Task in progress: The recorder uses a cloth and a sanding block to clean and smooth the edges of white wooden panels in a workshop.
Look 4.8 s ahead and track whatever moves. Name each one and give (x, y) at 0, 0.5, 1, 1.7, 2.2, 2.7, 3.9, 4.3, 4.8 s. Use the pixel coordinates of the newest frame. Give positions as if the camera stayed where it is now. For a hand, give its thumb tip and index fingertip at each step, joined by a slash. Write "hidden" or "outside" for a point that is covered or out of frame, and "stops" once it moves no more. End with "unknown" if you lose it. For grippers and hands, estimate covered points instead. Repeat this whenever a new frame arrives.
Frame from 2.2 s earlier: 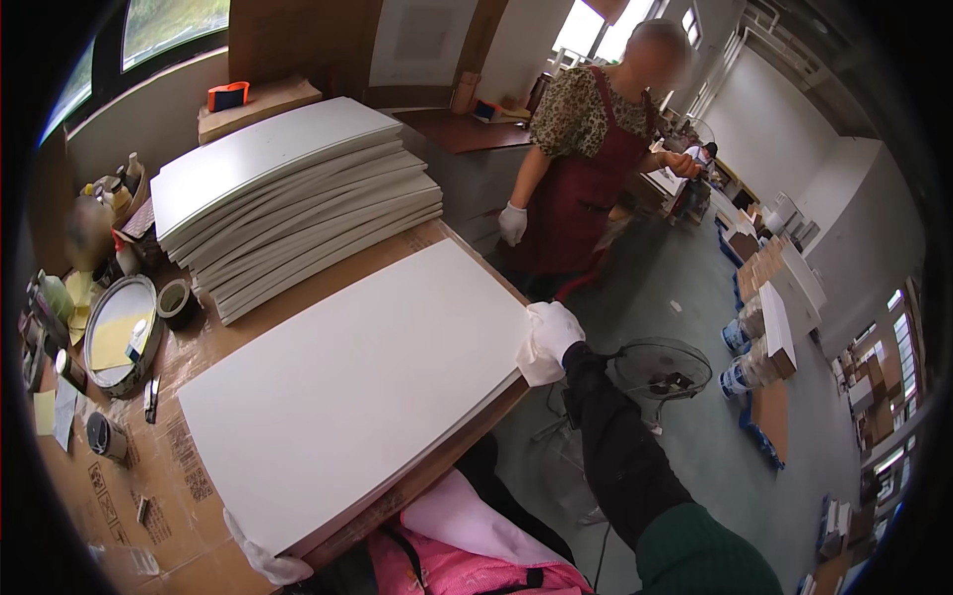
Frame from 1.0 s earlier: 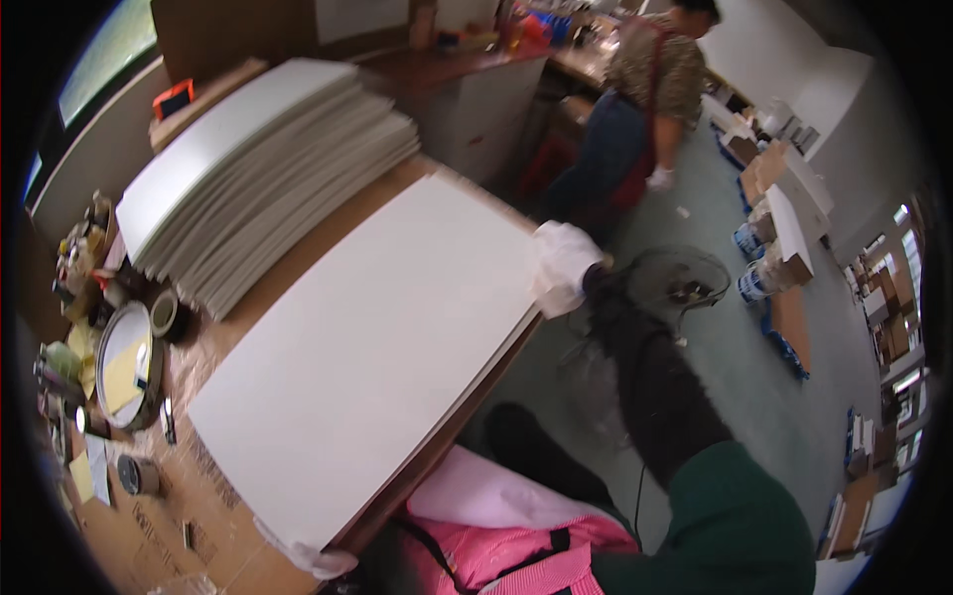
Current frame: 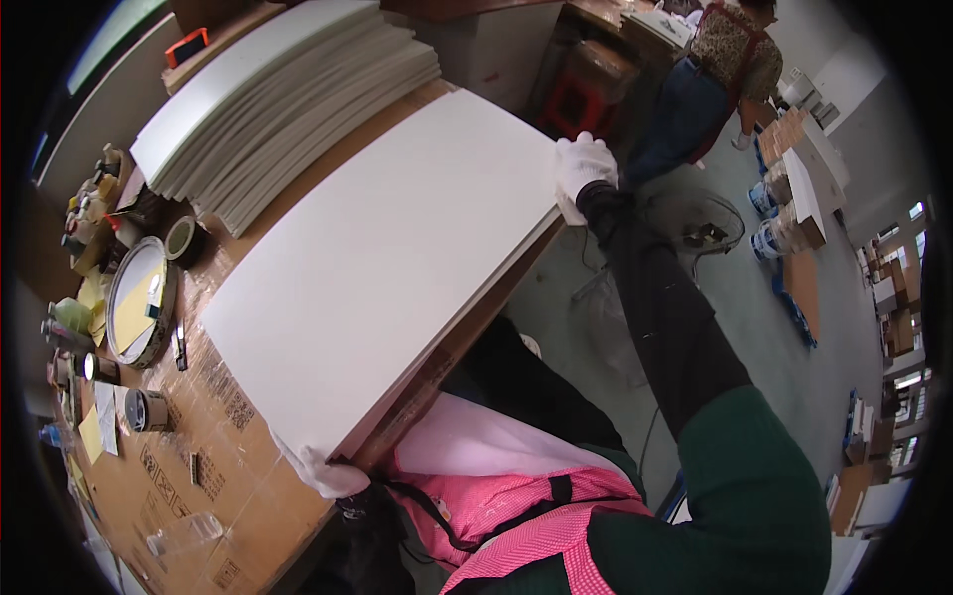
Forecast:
white wooden panel with groove and holes: (380, 268) (386, 274) (385, 305) (396, 296) (405, 296) (405, 296) (387, 320) (393, 291) (391, 308)
white cleaning cloth: (569, 196) (587, 220) (455, 186) (535, 207) (607, 138) (511, 166) (432, 169) (238, 394) (470, 130)
left hand: (302, 455)/(276, 433) (311, 479)/(282, 454) (299, 502)/(331, 486) (308, 486)/(322, 475) (486, 480)/(500, 475) (578, 277)/(583, 275) (307, 500)/(307, 476) (333, 483)/(322, 466) (333, 486)/(320, 470)
right hand: (568, 159)/(568, 151) (584, 186)/(581, 176) (442, 179)/(445, 155) (519, 205)/(520, 186) (603, 137)/(589, 120) (529, 124)/(521, 114) (435, 151)/(438, 124) (253, 413)/(247, 392) (465, 119)/(460, 100)

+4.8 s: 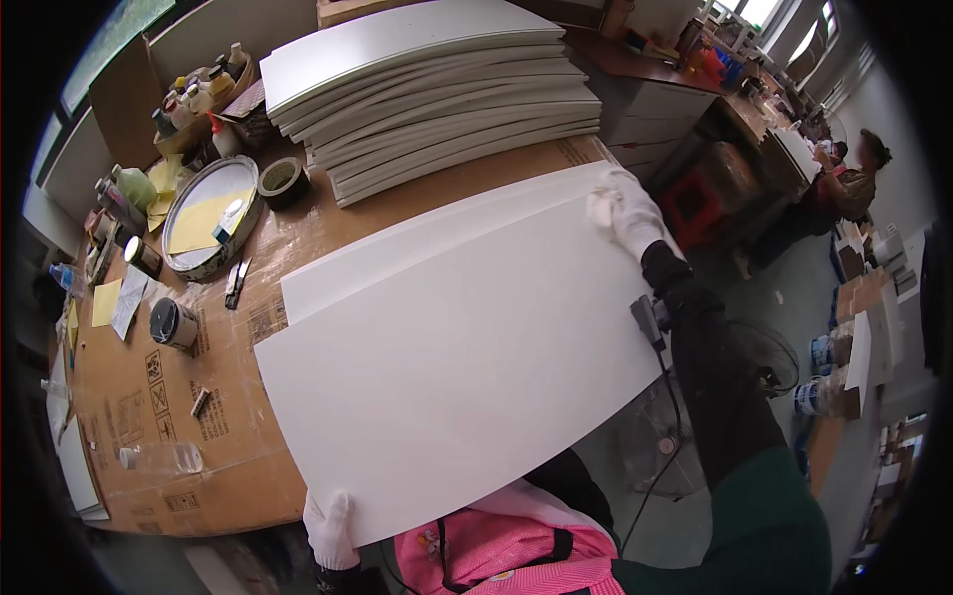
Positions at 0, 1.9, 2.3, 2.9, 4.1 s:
white wooden panel with groove and holes: (469, 357) (441, 398) (451, 383) (460, 366) (489, 358)
white cleaning cloth: (603, 208) (478, 367) (498, 317) (586, 220) (684, 388)
left hand: (338, 494)/(329, 472) (322, 510)/(324, 482) (319, 503)/(320, 474) (318, 512)/(315, 479) (259, 440)/(267, 434)
right hand: (602, 195)/(604, 174) (507, 399)/(486, 374) (526, 351)/(515, 327) (582, 204)/(581, 184) (681, 361)/(671, 372)

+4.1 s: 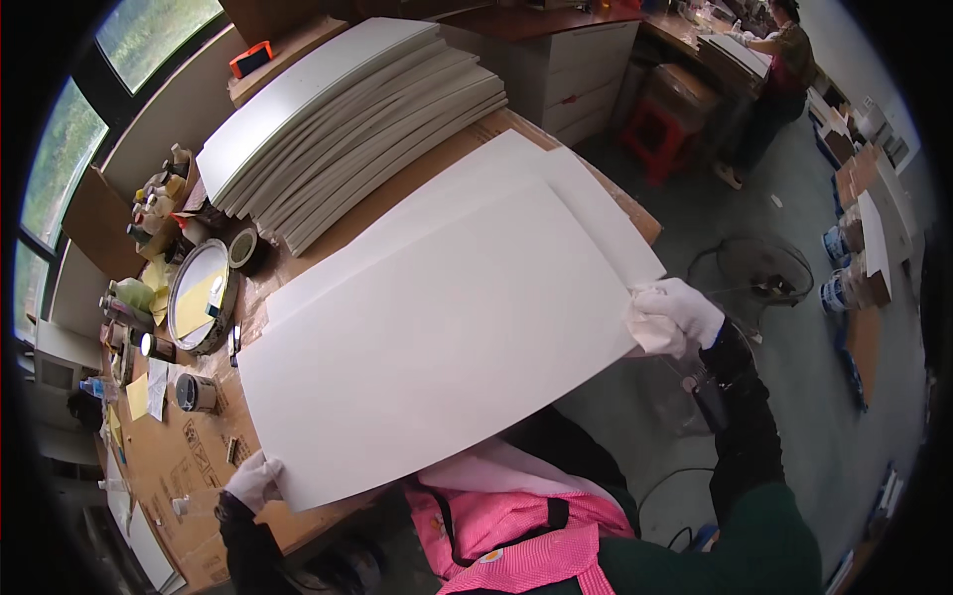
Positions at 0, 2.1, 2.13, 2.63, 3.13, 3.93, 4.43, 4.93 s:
white wooden panel with groove and holes: (439, 342) (313, 255) (319, 255) (320, 271) (397, 377) (422, 372) (435, 363) (414, 372)
white cleaning cloth: (652, 324) (559, 192) (557, 193) (555, 183) (666, 277) (477, 235) (274, 479) (497, 196)
left hand: (279, 460)/(287, 455) (140, 424)/(145, 412) (143, 422)/(148, 413) (153, 446)/(160, 416) (235, 533)/(257, 498) (341, 498)/(326, 477) (337, 513)/(327, 502) (332, 519)/(325, 504)
right hand: (639, 297)/(635, 311) (543, 200)/(544, 194) (541, 202)/(543, 194) (546, 147)/(530, 147) (614, 249)/(648, 214) (490, 206)/(494, 187) (286, 475)/(277, 463) (489, 183)/(488, 169)

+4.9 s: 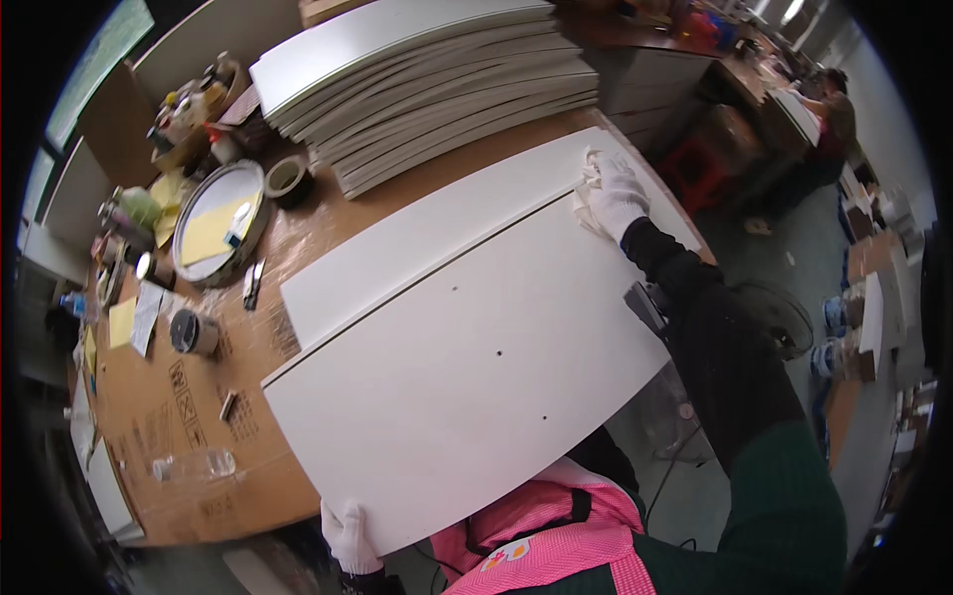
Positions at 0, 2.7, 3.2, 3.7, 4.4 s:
white wooden panel with groove and holes: (484, 357) (494, 309) (501, 313) stops
white cleaning cloth: (590, 196) (637, 269) (411, 439) (375, 426) (427, 230)
left hand: (351, 503)/(339, 483) (317, 461)/(319, 446) (311, 474)/(355, 448) (339, 482)/(376, 443) (391, 476)/(407, 452)
right hand: (586, 182)/(586, 168) (645, 290)/(644, 277) (441, 485)/(429, 481) (402, 438)/(375, 432) (399, 269)/(398, 257)

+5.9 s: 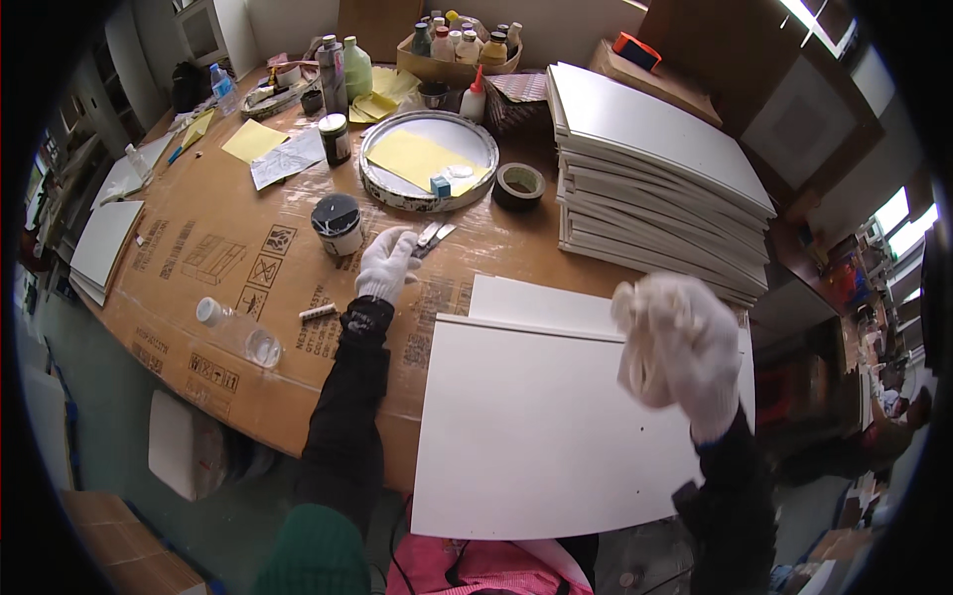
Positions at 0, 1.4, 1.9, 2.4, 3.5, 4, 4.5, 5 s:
white wooden panel with groove and holes: (588, 424) (588, 424) (588, 424) (576, 423) (526, 439) stops
white cleaning cloth: (652, 335) (540, 245) stops
small blue sanding block: (441, 186) (582, 218) (721, 451) (716, 505) (727, 404) stops
left hand: (410, 233)/(414, 232) (398, 256)/(427, 256) (351, 373)/(354, 352) (350, 419)/(354, 404) (306, 360)/(301, 369) (298, 358)/(297, 369) stops
right hand: (651, 308)/(645, 297) (601, 214)/(568, 197) (727, 457)/(718, 443) (733, 504)/(720, 505) (719, 408)/(730, 393) stops

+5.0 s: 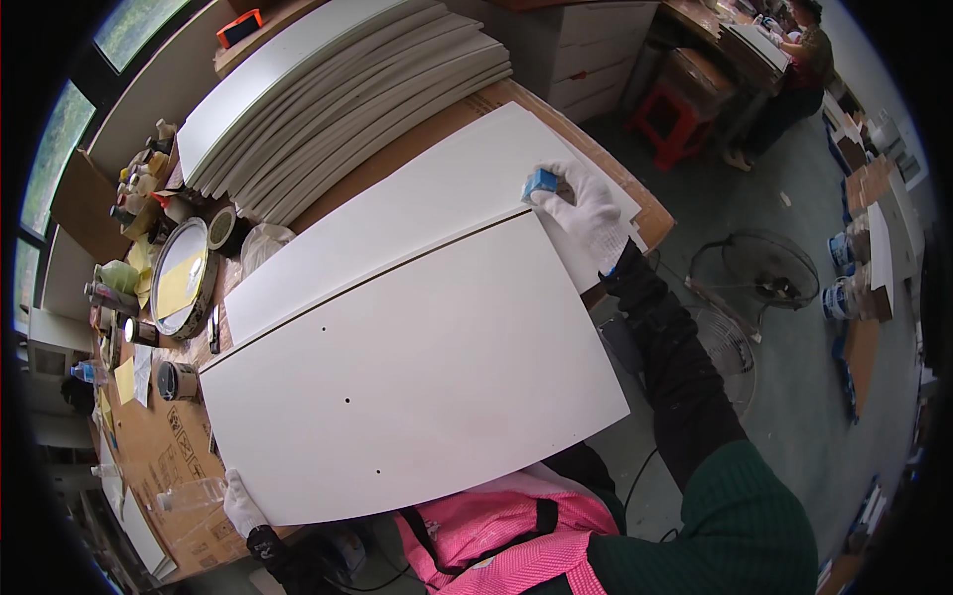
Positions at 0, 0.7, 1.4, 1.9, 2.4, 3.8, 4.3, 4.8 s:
white wooden panel with groove and holes: (387, 387) (390, 384) (393, 386) (382, 366) (381, 362) (467, 341) (460, 343) (476, 347)
small blue sanding block: (539, 183) (510, 186) (607, 193) (667, 383) (654, 398) (703, 254) (259, 356) (247, 418)
left hand: (227, 471)/(244, 472) (231, 467)/(247, 469) (231, 469)/(251, 471) (222, 458)/(235, 466) (222, 457)/(236, 465) (349, 515)/(359, 506) (390, 506)/(410, 482) (416, 508)/(437, 489)
right hand: (534, 197)/(539, 169) (512, 198)/(505, 172) (602, 199)/(600, 179) (666, 393)/(671, 363) (647, 409)/(654, 384) (713, 237)/(699, 241) (258, 371)/(250, 342) (254, 424)/(246, 412)

